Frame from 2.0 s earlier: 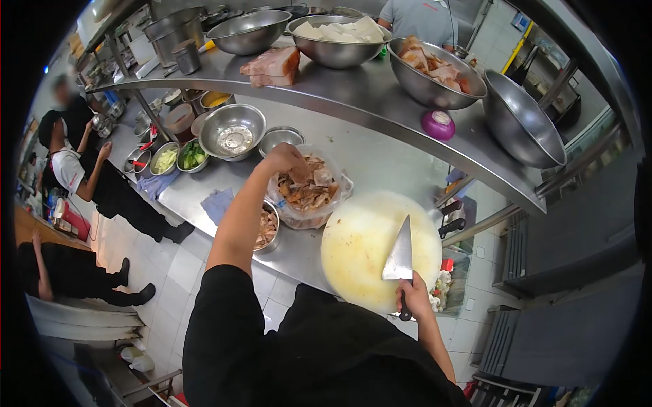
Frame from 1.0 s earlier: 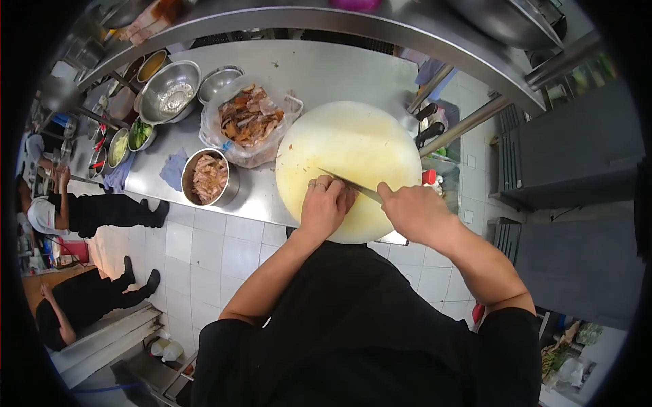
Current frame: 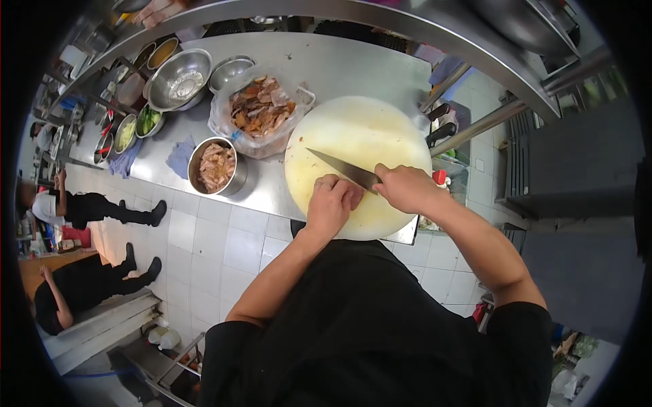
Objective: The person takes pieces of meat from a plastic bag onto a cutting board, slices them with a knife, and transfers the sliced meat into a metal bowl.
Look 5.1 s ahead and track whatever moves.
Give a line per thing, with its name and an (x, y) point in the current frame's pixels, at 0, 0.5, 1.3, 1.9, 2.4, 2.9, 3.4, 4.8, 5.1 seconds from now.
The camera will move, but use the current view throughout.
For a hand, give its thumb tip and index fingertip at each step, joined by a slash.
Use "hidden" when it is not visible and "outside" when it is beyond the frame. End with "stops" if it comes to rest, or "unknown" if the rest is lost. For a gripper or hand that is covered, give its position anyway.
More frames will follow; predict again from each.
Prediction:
chef's knife with black handle: (359, 175) (353, 183) (343, 186) (347, 185) (340, 188) (347, 190) (359, 182) (314, 177) (350, 175)
piece of cured meat: (352, 194) (354, 192) (352, 192) (352, 188) (353, 184) (352, 183) (341, 196) (207, 161) (214, 157)
left hand: (348, 194)/(349, 189) (343, 197)/(344, 191) (341, 198)/(342, 196) (338, 200)/(340, 198) (337, 202)/(339, 201) (335, 203)/(337, 202) (337, 210)/(336, 201) (231, 165)/(223, 148) (235, 165)/(233, 149)
right hand: (382, 188)/(386, 181) (378, 199)/(382, 187) (373, 200)/(369, 180) (369, 198)/(370, 179) (360, 207)/(370, 193) (366, 195)/(368, 184) (377, 189)/(378, 183) (326, 196)/(330, 202) (356, 197)/(357, 202)

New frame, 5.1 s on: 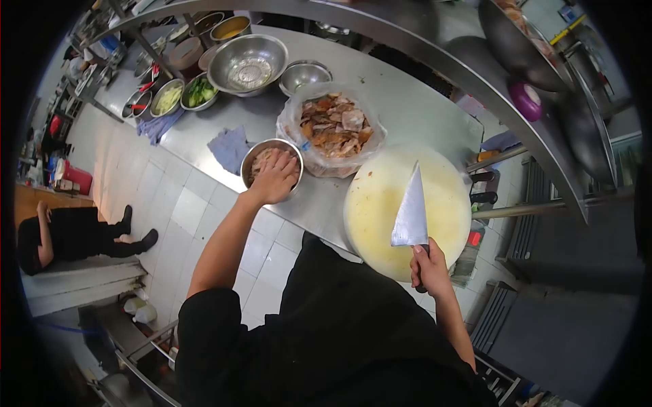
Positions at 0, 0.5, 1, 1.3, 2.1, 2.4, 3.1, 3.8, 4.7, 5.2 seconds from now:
chef's knife with black handle: (414, 224) (422, 224) (422, 223) (422, 224) (430, 239) (427, 243) (423, 239) (416, 232) (410, 227) (413, 235)
piece of cured meat: hidden hidden hidden hidden (411, 242) (411, 243) (410, 242) (405, 238) (403, 235) (413, 227)
left hand: (293, 177)/(292, 159) (329, 133)/(328, 129) (334, 141)/(331, 133) (322, 139)/(323, 126) (407, 238)/(409, 228) (406, 239)/(407, 237) (403, 238)/(407, 234) (395, 233)/(402, 232) stops
right hand: (415, 246)/(412, 249) (421, 244)/(419, 248) (420, 244)/(418, 247) (421, 245)/(418, 247) (438, 260)/(444, 256) (434, 269)/(442, 265) (432, 259)/(441, 258) (428, 248)/(436, 246) (421, 246)/(429, 245) (424, 258)/(434, 257)

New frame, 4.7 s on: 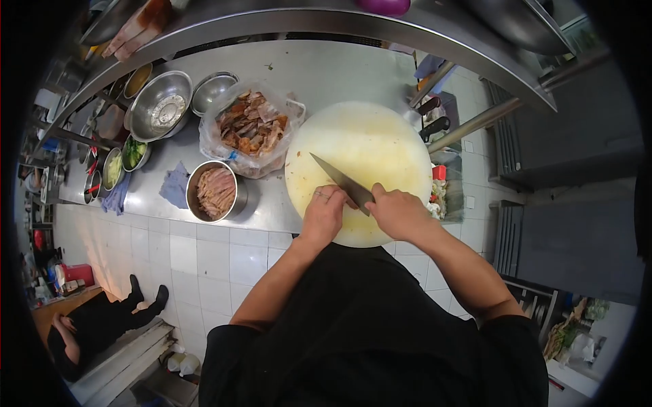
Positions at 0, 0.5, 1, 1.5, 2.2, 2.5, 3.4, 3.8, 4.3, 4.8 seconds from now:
chef's knife with black handle: (354, 190) (358, 198) (375, 186) (371, 190) (300, 177) (369, 176) (364, 176) (366, 174) (364, 176) (388, 183)
piece of cured meat: (350, 201) (358, 189) (348, 187) (361, 191) (204, 190) hidden hidden hidden hidden hidden
piece of cured meat: hidden hidden hidden hidden hidden hidden hidden hidden (247, 126) (360, 191)
left hand: (340, 202)/(346, 197) (338, 201)/(344, 195) (335, 200)/(336, 191) (374, 199)/(363, 178) (203, 194)/(191, 179) (241, 138)/(239, 130) (243, 124)/(237, 120) (241, 142)/(237, 130) (244, 126)/(249, 107) (349, 189)/(349, 177)
right hand: (372, 205)/(383, 200) (377, 218)/(390, 212) (394, 201)/(399, 202) (379, 210)/(381, 216) (312, 195)/(313, 197) (371, 197)/(371, 200) (367, 200)/(371, 202) (369, 200)/(373, 202) (367, 201)/(371, 201) (406, 202)/(409, 193)

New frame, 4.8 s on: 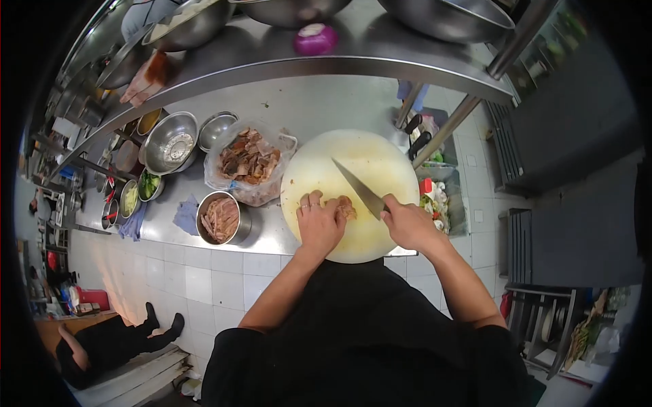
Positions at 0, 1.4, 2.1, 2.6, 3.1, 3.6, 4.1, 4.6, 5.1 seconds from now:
chef's knife with black handle: (369, 198) (343, 197) (344, 197) (341, 196) (337, 210) (337, 210) (333, 214) stops
piece of cured meat: (344, 209) (344, 216) (342, 214) (340, 218) (342, 221) (342, 222) (342, 222) (338, 227) (342, 214)
left hand: (335, 208)/(333, 197) (336, 218)/(333, 209) (335, 223)/(332, 217) (333, 222)/(332, 218) (335, 223)/(333, 214) (333, 223)/(332, 218) (332, 226)/(331, 224) stops
right hand: (386, 215)/(390, 207) (363, 208)/(370, 201) (364, 209)/(370, 201) (362, 209)/(365, 198) (366, 219)/(359, 195) (368, 220)/(358, 195) (354, 230)/(355, 203) (358, 221)/(363, 205) (356, 227)/(362, 214)

